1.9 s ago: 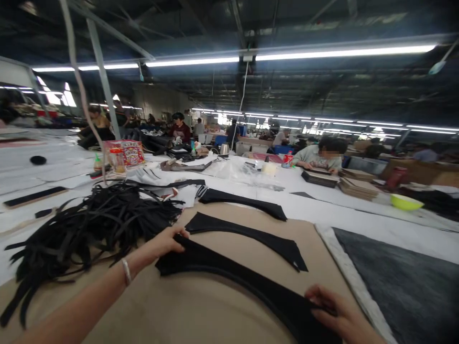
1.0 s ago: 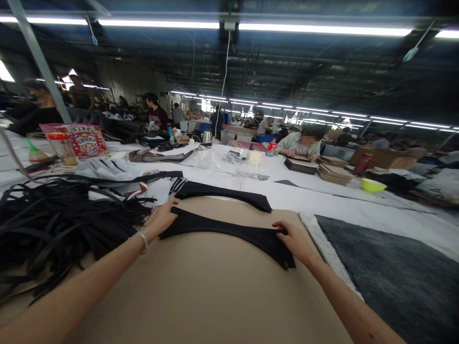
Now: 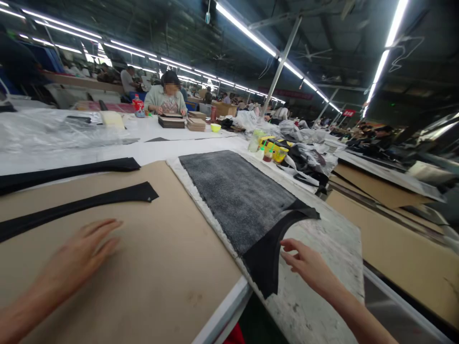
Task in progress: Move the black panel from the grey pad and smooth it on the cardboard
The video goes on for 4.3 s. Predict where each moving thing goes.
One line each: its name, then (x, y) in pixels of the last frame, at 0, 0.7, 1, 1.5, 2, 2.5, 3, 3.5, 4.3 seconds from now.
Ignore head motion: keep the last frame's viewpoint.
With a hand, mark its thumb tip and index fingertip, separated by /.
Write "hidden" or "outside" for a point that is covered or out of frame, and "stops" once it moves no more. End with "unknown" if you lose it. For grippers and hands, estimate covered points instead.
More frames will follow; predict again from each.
black curved fabric panel: (276, 232) (276, 232) (276, 232) (278, 235) (279, 232) (309, 215) (315, 200) (325, 177) outside
left hand: (131, 238)/(137, 225) (239, 285)/(252, 276) (257, 312)/(273, 303) (282, 343)/(283, 329) (275, 317)/(276, 293) (259, 278)/(263, 266) (272, 258)/(276, 261) (265, 231)/(262, 233) unknown
right hand: (281, 249)/(276, 244) (291, 264)/(284, 253) (292, 274)/(282, 258) (283, 276)/(271, 273) (283, 256)/(280, 259) (355, 211)/(358, 218) unknown

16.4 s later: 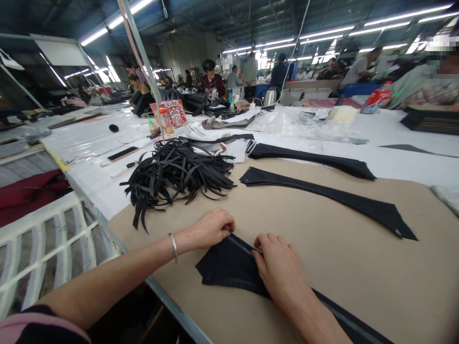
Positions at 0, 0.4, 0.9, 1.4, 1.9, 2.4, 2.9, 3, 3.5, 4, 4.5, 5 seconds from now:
black curved fabric panel: (287, 287) (288, 290) (291, 295) (293, 295) (296, 297) (319, 307) (325, 311) (327, 312) (334, 318) (341, 325) (350, 327) (346, 327)
left hand: (227, 231)/(232, 233) (230, 231)/(235, 234) (228, 238)/(230, 242) (218, 232)/(225, 232) (228, 245)/(240, 245) (230, 248)/(248, 248) (241, 257)/(261, 256) (243, 258)/(263, 257) (256, 271)/(281, 265) (261, 275)/(288, 274) (286, 286)/(309, 287) (296, 291)/(318, 289)
right hand: (258, 250)/(256, 250) (258, 252)/(255, 255) (260, 261)/(252, 264) (261, 264)/(252, 262) (259, 264)/(252, 262) (277, 274)/(270, 271) (284, 280)/(271, 269) (283, 279)/(271, 268) (282, 279)/(279, 276) (320, 303)/(314, 300) (322, 309)/(314, 301) (345, 317)/(334, 310)

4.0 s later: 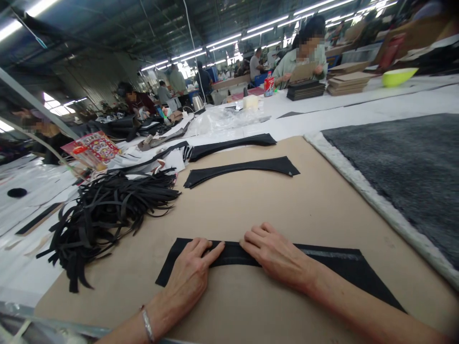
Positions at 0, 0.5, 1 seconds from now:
left hand: (206, 256)/(226, 243) (221, 252)/(237, 243) (230, 252)/(245, 241)
right hand: (248, 250)/(245, 250) (250, 253)/(245, 251) (260, 248)/(255, 248)

